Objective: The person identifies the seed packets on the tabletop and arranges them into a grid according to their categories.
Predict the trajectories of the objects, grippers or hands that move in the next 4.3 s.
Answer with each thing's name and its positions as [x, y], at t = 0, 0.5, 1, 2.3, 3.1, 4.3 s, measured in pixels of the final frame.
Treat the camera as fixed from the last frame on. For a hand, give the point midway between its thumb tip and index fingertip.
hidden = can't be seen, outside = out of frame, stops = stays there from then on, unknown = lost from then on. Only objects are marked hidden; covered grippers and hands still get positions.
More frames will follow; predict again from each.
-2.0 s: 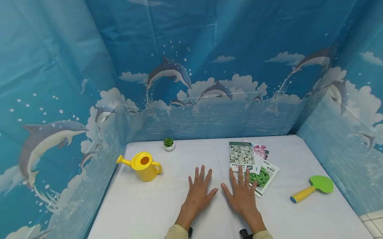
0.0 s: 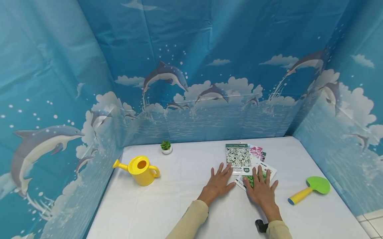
white-flower seed packet: [238, 159] [236, 160] [232, 163] [223, 171] [219, 176] [211, 184]
left hand: [240, 175] [238, 176] [235, 176] [230, 183] [227, 185] [222, 189]

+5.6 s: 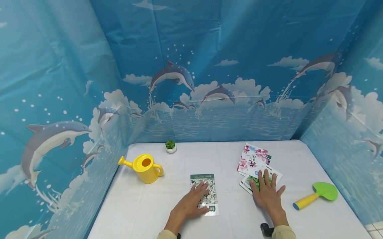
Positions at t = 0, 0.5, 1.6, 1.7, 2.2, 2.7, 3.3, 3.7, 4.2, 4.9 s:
white-flower seed packet: [204, 194] [202, 199] [201, 203] stops
pink blossom seed packet: [252, 161] [252, 161] [252, 161] [252, 161] [252, 161] [252, 161] [251, 161] [248, 162] [242, 164] [234, 170]
left hand: [216, 200] [212, 205] [212, 210] stops

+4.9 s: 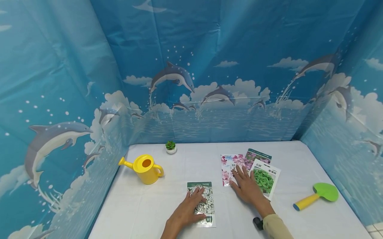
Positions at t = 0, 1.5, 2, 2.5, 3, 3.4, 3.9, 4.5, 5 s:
pink blossom seed packet: [234, 171] [227, 183] [228, 188] [230, 195] [231, 199] [232, 201] stops
right hand: [238, 176] [232, 190] [233, 196] [234, 205] [235, 210] [235, 212] [236, 213] [239, 202] [254, 183]

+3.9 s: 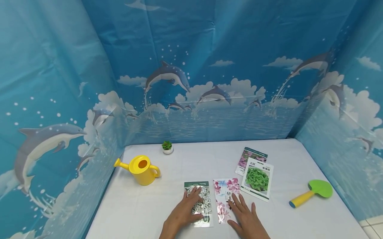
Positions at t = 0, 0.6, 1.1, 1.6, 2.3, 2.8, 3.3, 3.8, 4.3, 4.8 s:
left hand: [209, 210] [210, 209] [209, 205] [211, 202] [226, 187] [246, 177] [253, 175] [254, 176] [254, 176] [251, 174]
right hand: [233, 212] [236, 200] [250, 181] [253, 178] unknown

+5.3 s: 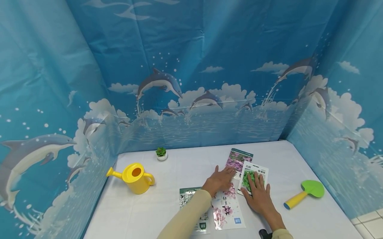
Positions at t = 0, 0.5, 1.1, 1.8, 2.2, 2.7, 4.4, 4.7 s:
purple-flower seed packet: [238, 163] [233, 162] [223, 160] [212, 159] [205, 160] [199, 161] [191, 168] [191, 169]
left hand: [240, 177] [235, 176] [225, 173] [216, 171] [211, 171] [206, 171] [199, 183] [199, 183]

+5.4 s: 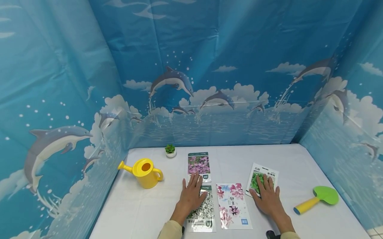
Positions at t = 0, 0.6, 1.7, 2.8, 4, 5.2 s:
leafy greens seed packet: [262, 183] [262, 179] [256, 170] [242, 164] [226, 165] [224, 166]

